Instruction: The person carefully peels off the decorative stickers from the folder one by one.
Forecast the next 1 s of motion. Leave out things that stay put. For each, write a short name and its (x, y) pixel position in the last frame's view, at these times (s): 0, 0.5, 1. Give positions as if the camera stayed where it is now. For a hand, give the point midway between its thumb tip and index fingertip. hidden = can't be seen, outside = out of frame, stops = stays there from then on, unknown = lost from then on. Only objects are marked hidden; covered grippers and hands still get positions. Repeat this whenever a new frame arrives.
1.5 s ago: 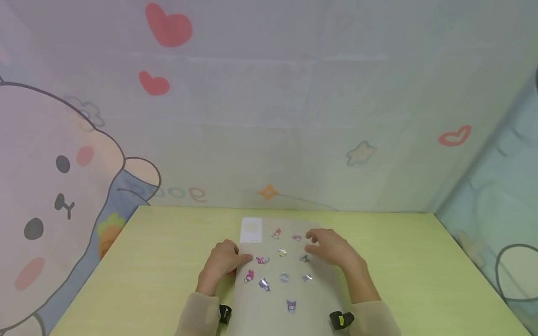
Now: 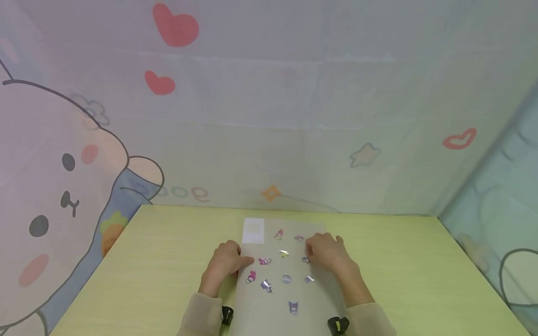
small black and white cartoon sticker: (306, 259) (310, 256) (323, 250)
right hand: (314, 249) (319, 246) (330, 244)

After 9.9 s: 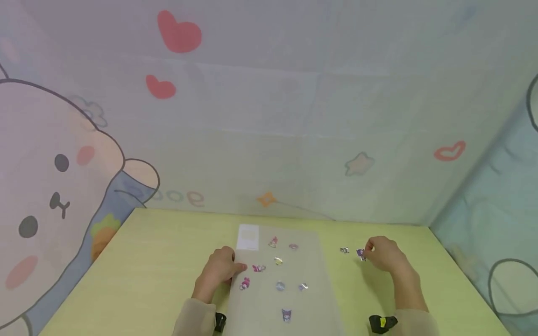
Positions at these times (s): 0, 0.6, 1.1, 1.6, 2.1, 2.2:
right hand: (366, 248) (368, 246) (370, 247) (362, 238) (327, 229) unknown

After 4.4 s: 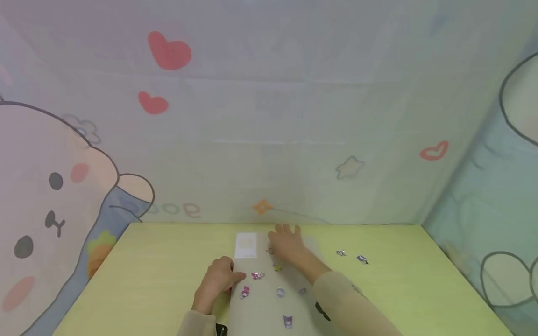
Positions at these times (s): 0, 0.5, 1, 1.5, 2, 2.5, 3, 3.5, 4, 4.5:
pink bunny sticker: (270, 250) (277, 249) (301, 252) (334, 261) (352, 269) (354, 272) stops
right hand: (279, 238) (287, 238) (310, 242) (339, 253) (357, 259) (358, 262) (353, 252) (329, 243) (300, 243) (297, 244)

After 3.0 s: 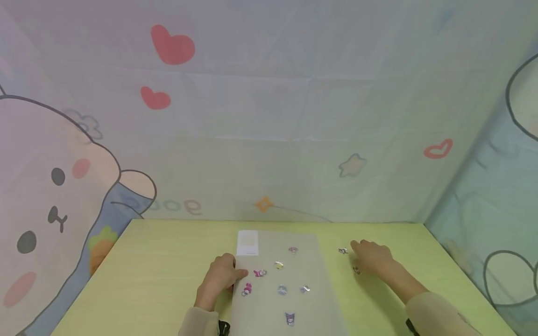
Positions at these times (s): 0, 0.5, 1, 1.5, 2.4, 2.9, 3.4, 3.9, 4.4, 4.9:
small pale pink oval sticker: (293, 249) (293, 249) (293, 249) (292, 250) (294, 247) (294, 250) (318, 256) (341, 272) (343, 275) hidden
right hand: (355, 250) (331, 241) (302, 241) (299, 241) (303, 239) (303, 243) (323, 249) (343, 265) (347, 265) (333, 254)

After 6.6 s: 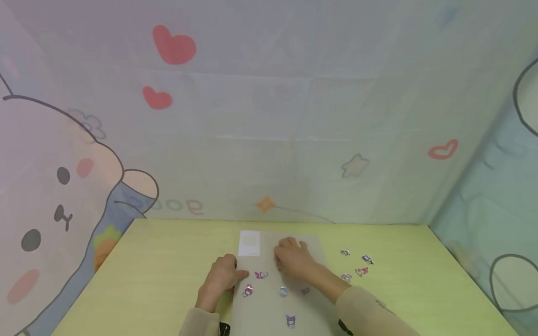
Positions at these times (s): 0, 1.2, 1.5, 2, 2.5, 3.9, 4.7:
yellow cartoon sticker: (278, 267) (341, 259) (360, 263) (376, 265) (390, 278) hidden (384, 282)
right hand: (285, 256) (344, 250) (361, 253) (378, 256) (391, 267) (350, 251) (313, 279)

